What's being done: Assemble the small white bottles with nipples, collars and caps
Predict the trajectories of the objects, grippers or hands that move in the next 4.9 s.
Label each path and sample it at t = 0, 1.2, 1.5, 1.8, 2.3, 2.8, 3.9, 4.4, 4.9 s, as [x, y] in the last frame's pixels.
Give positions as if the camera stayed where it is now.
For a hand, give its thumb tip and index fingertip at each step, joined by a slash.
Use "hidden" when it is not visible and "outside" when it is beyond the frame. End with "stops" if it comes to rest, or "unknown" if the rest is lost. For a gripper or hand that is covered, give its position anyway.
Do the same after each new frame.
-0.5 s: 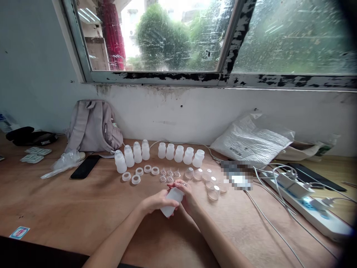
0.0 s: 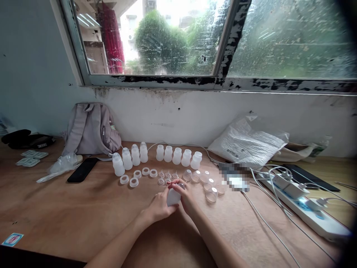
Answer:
small white bottle with collar and nipple: [173, 197] [166, 187] [168, 187] [169, 189] [168, 191] [169, 191] [168, 194] [168, 194] [170, 199]
clear bottle cap: [187, 176] [184, 182] [181, 184] [182, 186] [179, 190] [180, 191] [179, 194] [180, 195] [182, 201]
left hand: [177, 205]/[176, 189] [169, 195]/[166, 182] [169, 195]/[166, 182] [170, 197]/[168, 183] [172, 201]/[169, 185] [172, 200]/[169, 185] [171, 204]/[169, 187] [171, 205]/[169, 187] [173, 212]/[172, 193]
right hand: [173, 185]/[173, 183] [185, 178]/[185, 177] [180, 180]/[180, 180] [189, 176]/[182, 180] [178, 183]/[176, 186] [178, 181]/[176, 187] [174, 186]/[172, 190] [176, 184]/[173, 188] [178, 182]/[176, 192]

